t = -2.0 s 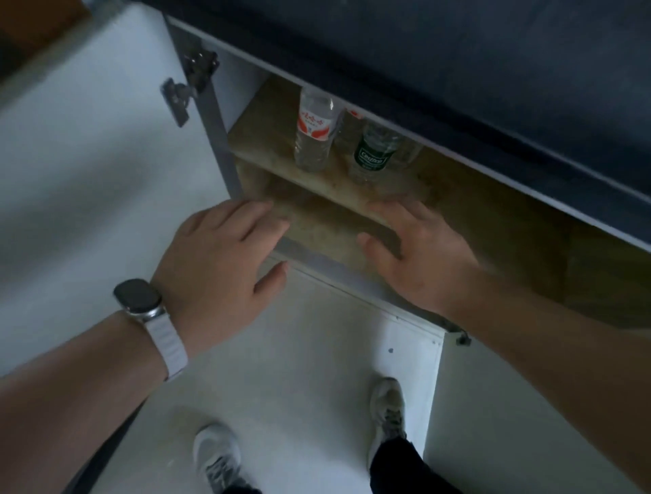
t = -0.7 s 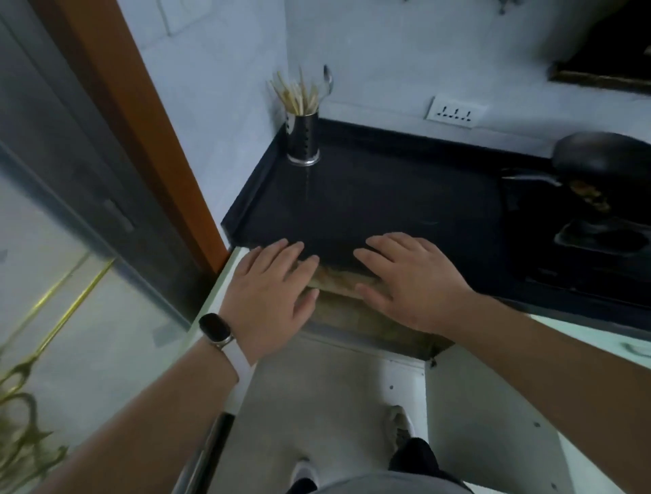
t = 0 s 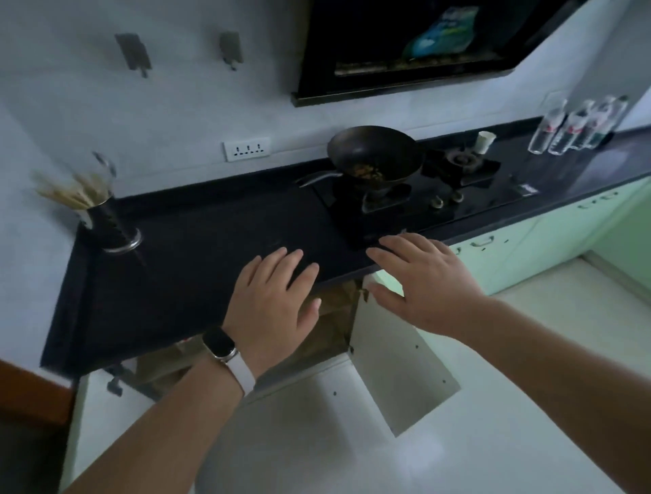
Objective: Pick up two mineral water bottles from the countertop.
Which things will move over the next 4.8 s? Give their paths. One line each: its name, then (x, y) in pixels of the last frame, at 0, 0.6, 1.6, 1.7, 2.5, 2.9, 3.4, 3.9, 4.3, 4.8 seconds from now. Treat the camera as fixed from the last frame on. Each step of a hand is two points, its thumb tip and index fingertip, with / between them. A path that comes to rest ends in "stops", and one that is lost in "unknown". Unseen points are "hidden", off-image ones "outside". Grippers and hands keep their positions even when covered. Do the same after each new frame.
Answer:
left hand: (312, 299)/(308, 268) (621, 274)/(606, 245) outside outside outside outside outside (595, 133)/(585, 128) (574, 130)/(561, 125) (566, 125)/(549, 123)
right hand: (372, 285)/(374, 255) outside outside outside outside outside outside (645, 120)/(636, 120) (605, 124)/(600, 119) (585, 128)/(577, 122)

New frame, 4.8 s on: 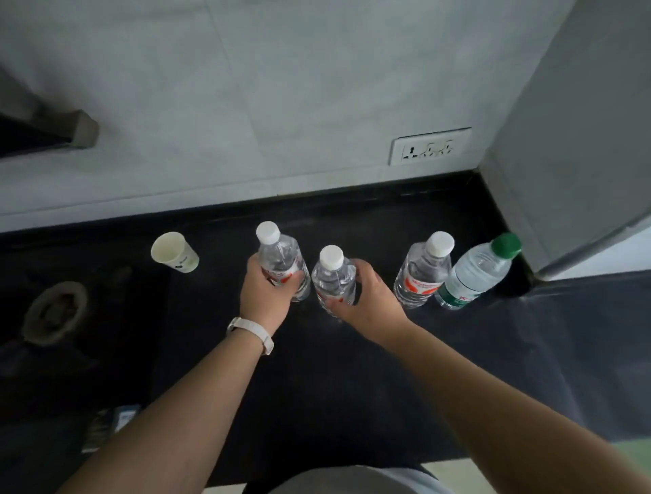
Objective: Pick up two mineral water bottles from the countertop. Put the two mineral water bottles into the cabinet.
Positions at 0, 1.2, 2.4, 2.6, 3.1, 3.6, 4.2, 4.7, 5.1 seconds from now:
red-label water bottle with white cap: (283, 263) outside hidden hidden hidden hidden hidden outside outside
red-label water bottle with white cap: (334, 282) outside hidden outside outside hidden outside outside outside
left hand: (304, 273)/(273, 254) outside unknown
right hand: (327, 302)/(346, 264) outside unknown

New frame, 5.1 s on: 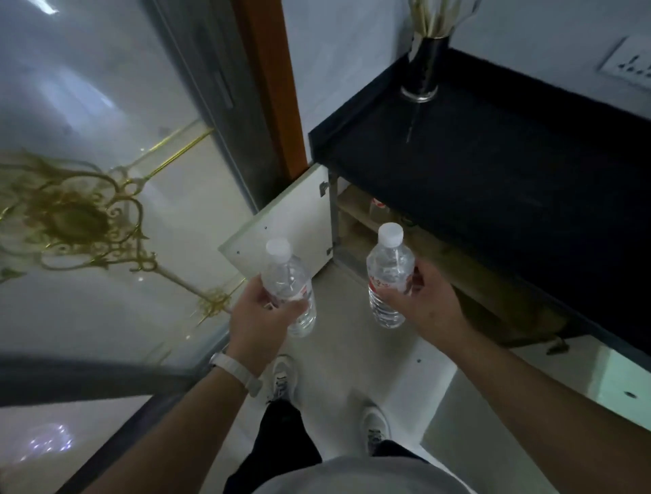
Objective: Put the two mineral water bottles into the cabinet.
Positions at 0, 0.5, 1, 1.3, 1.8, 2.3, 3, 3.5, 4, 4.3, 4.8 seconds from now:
red-label water bottle with white cap: (289, 288) (273, 219) (312, 233) (339, 255) (353, 258) (375, 247) (422, 236) (430, 232) stops
red-label water bottle with white cap: (390, 276) (331, 212) (363, 230) (375, 256) (380, 269) (396, 260) (450, 251) (457, 236) (455, 238) (445, 241) (445, 241)
left hand: (306, 305)/(289, 281) (287, 237)/(280, 218) (321, 250)/(313, 235) (345, 271)/(340, 257) (361, 264)/(354, 252) (382, 251)/(378, 238) (431, 239)/(429, 225) (439, 232)/(435, 219) (429, 241)/(424, 228) (406, 252)/(409, 238) (373, 262)/(374, 251)
right hand: (374, 287)/(394, 268) (344, 242)/(367, 230) (363, 251)/(381, 246) (373, 269)/(389, 262) (381, 271)/(392, 263) (397, 261)/(409, 250) (452, 243)/(468, 236) (455, 229)/(472, 220) (449, 238)/(464, 229) (444, 258)/(455, 249) (399, 271)/(408, 263)

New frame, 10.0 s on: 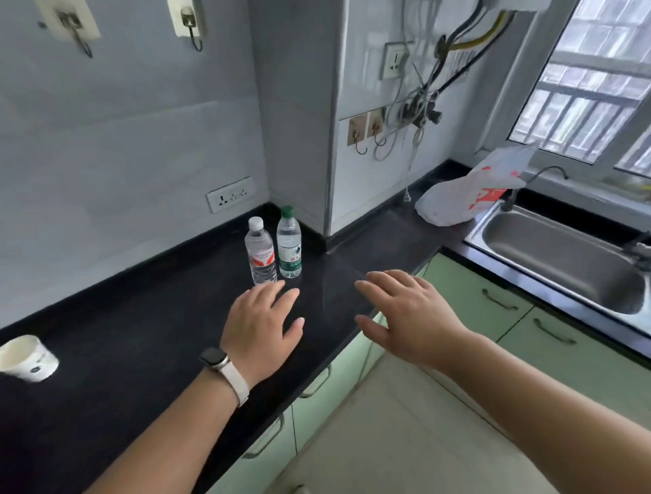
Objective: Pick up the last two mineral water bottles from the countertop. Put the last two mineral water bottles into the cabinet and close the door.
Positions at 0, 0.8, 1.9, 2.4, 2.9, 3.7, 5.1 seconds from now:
red-label water bottle with white cap: (260, 254) (260, 254) (242, 286) outside hidden hidden hidden
green-cap water bottle: (289, 244) (289, 244) (269, 257) (210, 392) outside hidden hidden
left hand: (297, 320)/(289, 297) (272, 263)/(252, 255) (262, 267)/(230, 270) (200, 475)/outside unknown
right hand: (359, 319)/(362, 289) (307, 250)/(312, 237) (275, 264)/(268, 245) (223, 418)/(203, 383) outside unknown

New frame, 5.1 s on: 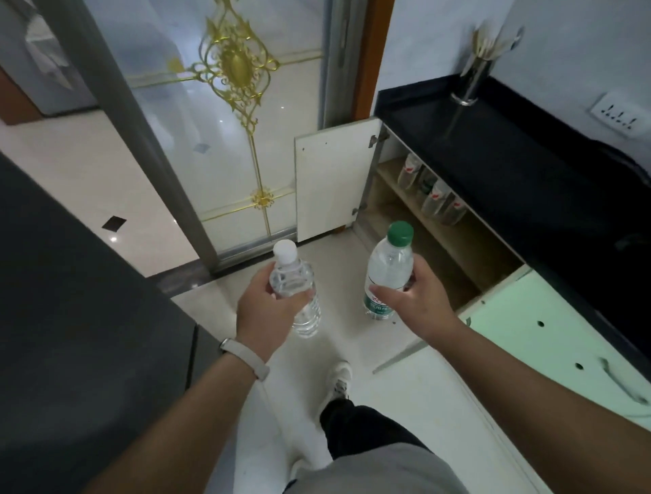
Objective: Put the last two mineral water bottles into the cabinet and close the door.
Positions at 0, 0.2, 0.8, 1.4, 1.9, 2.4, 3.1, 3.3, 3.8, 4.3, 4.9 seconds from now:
red-label water bottle with white cap: (296, 289) (306, 246) (367, 148) (402, 139) (408, 151) (412, 200) (420, 239) (433, 232) (462, 224) (472, 227) (476, 229)
green-cap water bottle: (389, 271) (387, 241) (429, 161) (459, 165) (455, 176) (442, 224) (453, 251) (461, 245) (485, 243) (491, 245) (507, 248)
left hand: (312, 291)/(294, 264) (319, 251)/(309, 229) (375, 153)/(369, 136) (405, 144)/(408, 134) (408, 160)/(415, 149) (411, 210)/(419, 200) (421, 243)/(428, 235) (435, 236)/(443, 228) (468, 228)/(473, 219) (474, 232)/(483, 221) (460, 247)/(472, 235)
right hand: (371, 287)/(389, 259) (372, 252)/(388, 233) (412, 167)/(435, 156) (443, 163)/(467, 165) (441, 172)/(464, 178) (431, 222)/(448, 223) (445, 249)/(456, 248) (452, 243)/(466, 242) (479, 239)/(492, 240) (481, 242)/(495, 244) (486, 249)/(504, 252)

